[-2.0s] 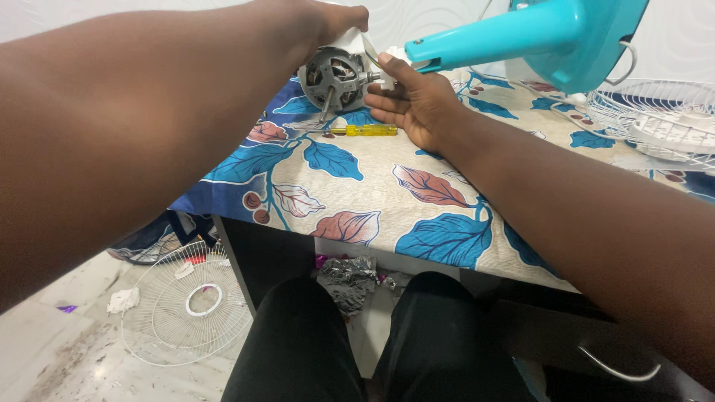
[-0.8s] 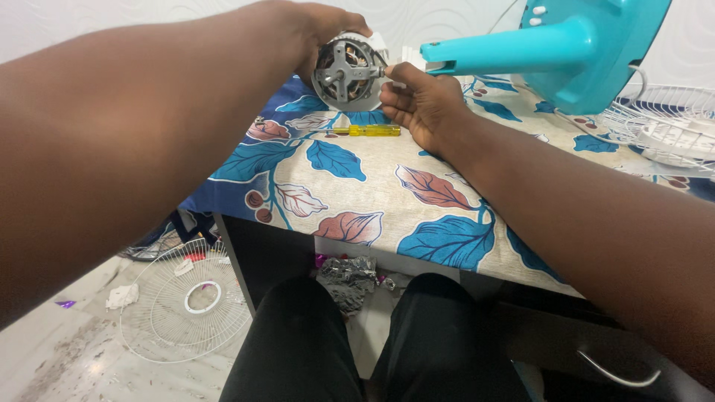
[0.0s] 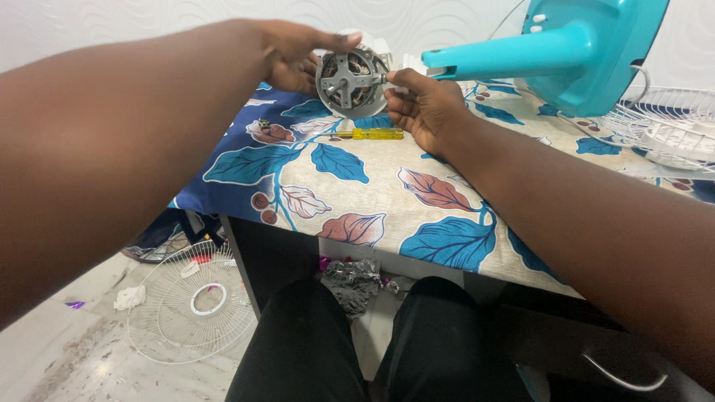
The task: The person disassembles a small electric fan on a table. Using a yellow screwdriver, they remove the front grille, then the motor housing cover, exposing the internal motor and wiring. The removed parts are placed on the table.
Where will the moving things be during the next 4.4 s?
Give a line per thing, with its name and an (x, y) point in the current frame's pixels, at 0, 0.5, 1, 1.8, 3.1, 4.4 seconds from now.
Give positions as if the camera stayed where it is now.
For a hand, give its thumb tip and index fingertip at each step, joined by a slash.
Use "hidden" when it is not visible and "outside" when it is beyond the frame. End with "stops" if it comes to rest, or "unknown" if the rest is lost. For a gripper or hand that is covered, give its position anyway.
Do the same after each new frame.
white motor housing cover: (363, 42) (359, 40) (359, 39) (360, 39) (357, 57) (359, 48)
turquoise fan stand: (566, 51) (570, 54) (573, 54) (571, 54) (575, 60) (579, 62)
left hand: (356, 38)/(336, 67) (338, 49)/(340, 69) (330, 65)/(329, 75) (336, 68)/(326, 73) (328, 72)/(332, 55) (336, 78)/(343, 52)
right hand: (393, 77)/(394, 83) (394, 78)/(396, 83) (397, 76)/(396, 81) (397, 77)/(396, 82) (403, 72)/(407, 83) (425, 59)/(414, 71)

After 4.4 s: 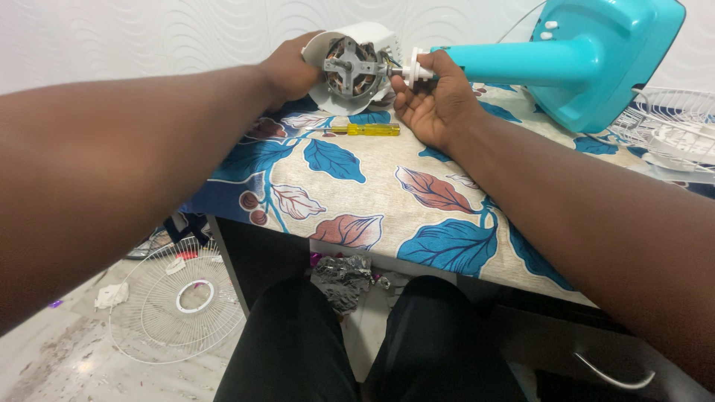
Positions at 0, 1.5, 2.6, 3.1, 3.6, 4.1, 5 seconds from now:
white motor housing cover: (355, 45) (359, 40) (350, 33) stops
turquoise fan stand: (577, 63) (578, 62) (579, 57) (577, 60) (584, 32) stops
left hand: (332, 75)/(339, 49) (322, 66)/(326, 48) (307, 59)/(317, 34) (311, 61)/(322, 39) (314, 61)/(325, 43) (319, 60)/(330, 46) (302, 30)/(328, 39)
right hand: (423, 57)/(411, 69) (425, 57)/(411, 68) (425, 58)/(410, 71) (420, 54)/(397, 89) (411, 48)/(435, 74) (368, 64)/(372, 20) (369, 61)/(385, 20)

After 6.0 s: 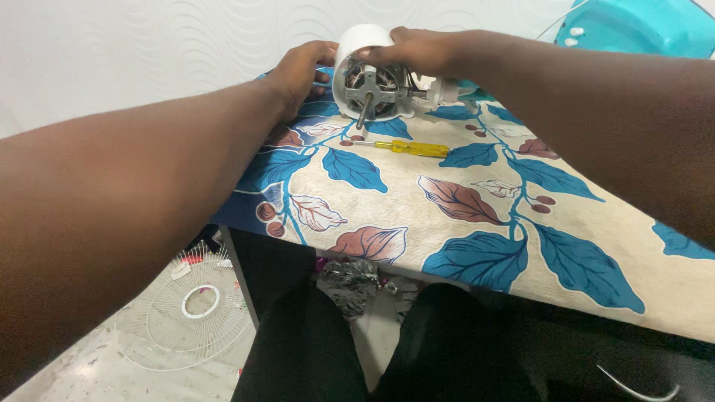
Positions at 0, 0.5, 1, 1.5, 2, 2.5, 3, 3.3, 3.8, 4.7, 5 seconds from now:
white motor housing cover: (363, 45) (367, 46) (364, 47) (366, 46) (368, 46) (365, 52) (370, 53) (371, 51) (368, 48) (348, 45) (340, 45)
turquoise fan stand: (620, 33) (620, 33) (619, 82) (621, 84) (618, 81) (607, 87) (604, 88) (607, 89) (606, 84) (598, 76) (603, 78)
left hand: (333, 55)/(348, 53) (333, 40)/(338, 60) (336, 37)/(342, 59) (358, 68)/(343, 80) (338, 77)/(339, 67) (337, 82)/(334, 75) (336, 83)/(336, 76) (336, 85)/(333, 73) (331, 73)/(328, 71) (320, 67)/(313, 73) (316, 64)/(310, 72)
right hand: (364, 60)/(395, 52) (389, 98)/(406, 41) (403, 101)/(418, 73) (406, 101)/(418, 74) (420, 89)/(430, 117) (421, 81)/(415, 105) (413, 90)/(409, 94) (413, 89)/(409, 94) (413, 87)/(410, 93) (413, 79)/(411, 86) (417, 76)/(416, 82)

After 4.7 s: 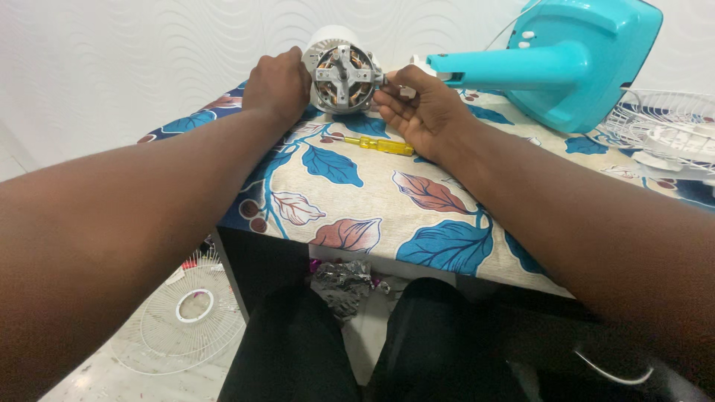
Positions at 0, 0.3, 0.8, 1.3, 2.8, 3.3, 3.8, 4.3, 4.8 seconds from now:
white motor housing cover: (331, 42) (323, 43) (306, 37) (284, 37) (277, 14) outside (507, 1) (533, 18) (686, 2)
turquoise fan stand: (556, 65) (559, 67) (560, 72) (555, 72) (553, 70) (571, 80) stops
left hand: (303, 65)/(296, 71) (299, 62)/(294, 70) (280, 56)/(279, 64) (261, 57)/(266, 66) (246, 27)/(255, 40) outside/(308, 8) (343, 16)/(342, 7) (349, 54)/(345, 53) (381, 85)/(371, 80)
right hand: (394, 76)/(392, 82) (398, 72)/(397, 79) (399, 71)/(398, 78) (403, 55)/(400, 74) (401, 70)/(395, 112) (420, 40)/(426, 53) (546, 11)/outside (561, 36)/(567, 16) (712, 36)/outside

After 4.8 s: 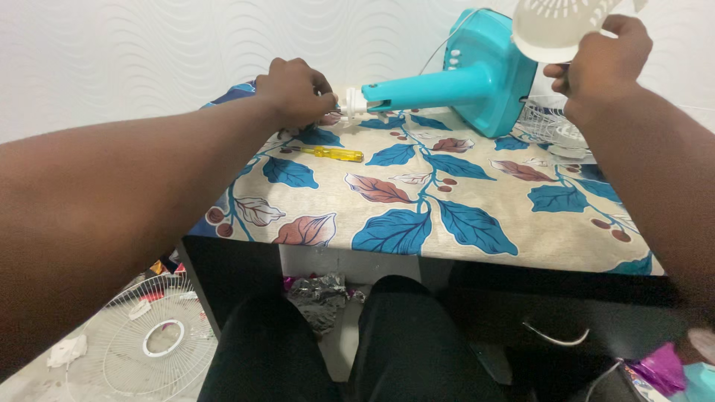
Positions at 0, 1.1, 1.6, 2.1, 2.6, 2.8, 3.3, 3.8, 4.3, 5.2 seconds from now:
white motor housing cover: (562, 22) (636, 32) (676, 55) (702, 81) (680, 92) (603, 113) stops
yellow screwdriver: (332, 153) (332, 153) (332, 153) (332, 153) (332, 153) (332, 153) (332, 153) (332, 153) (307, 153) (360, 93)
left hand: (332, 102)/(324, 99) (585, 32)/(575, 6) (614, 67)/(613, 43) (632, 97)/(637, 60) (593, 95)/(606, 64) (557, 79)/(567, 61) (442, 72)/(451, 63) (338, 59)/(343, 52) (286, 77)/(281, 93) (315, 102)/(294, 98)
right hand: (596, 48)/(613, 24) (657, 52)/(644, 50) (696, 76)/(693, 77) outside (678, 89)/outside (637, 54)/(695, 14) (523, 65)/(532, 37) (378, 110)/(380, 97) (326, 159)/(333, 150) (347, 113)/(375, 111)

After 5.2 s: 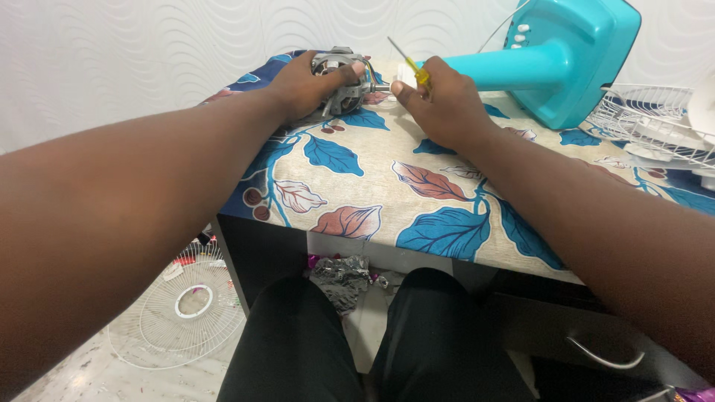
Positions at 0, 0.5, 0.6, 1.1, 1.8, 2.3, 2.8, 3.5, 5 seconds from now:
metal fan motor: (341, 82) (341, 77) (339, 77) (338, 77) (328, 73) (321, 69) (317, 55) (320, 34) (363, 61)
yellow screwdriver: (414, 67) (418, 60) (418, 60) (454, 56) (515, 96) (524, 90) (526, 79) (485, 51) (438, 31)
left hand: (359, 76)/(335, 70) (358, 71)/(325, 66) (357, 71)/(325, 65) (355, 69)/(323, 64) (344, 57)/(318, 60) (334, 51)/(313, 55) (330, 38)/(307, 39) (350, 57)/(302, 12) (353, 91)/(344, 13)
right hand: (393, 89)/(423, 89) (396, 83)/(429, 83) (394, 84)/(429, 85) (434, 73)/(449, 80) (507, 55)/(497, 72) (497, 55)/(492, 71) (482, 66)/(483, 85) (457, 58)/(454, 75) (401, 28)/(404, 40)

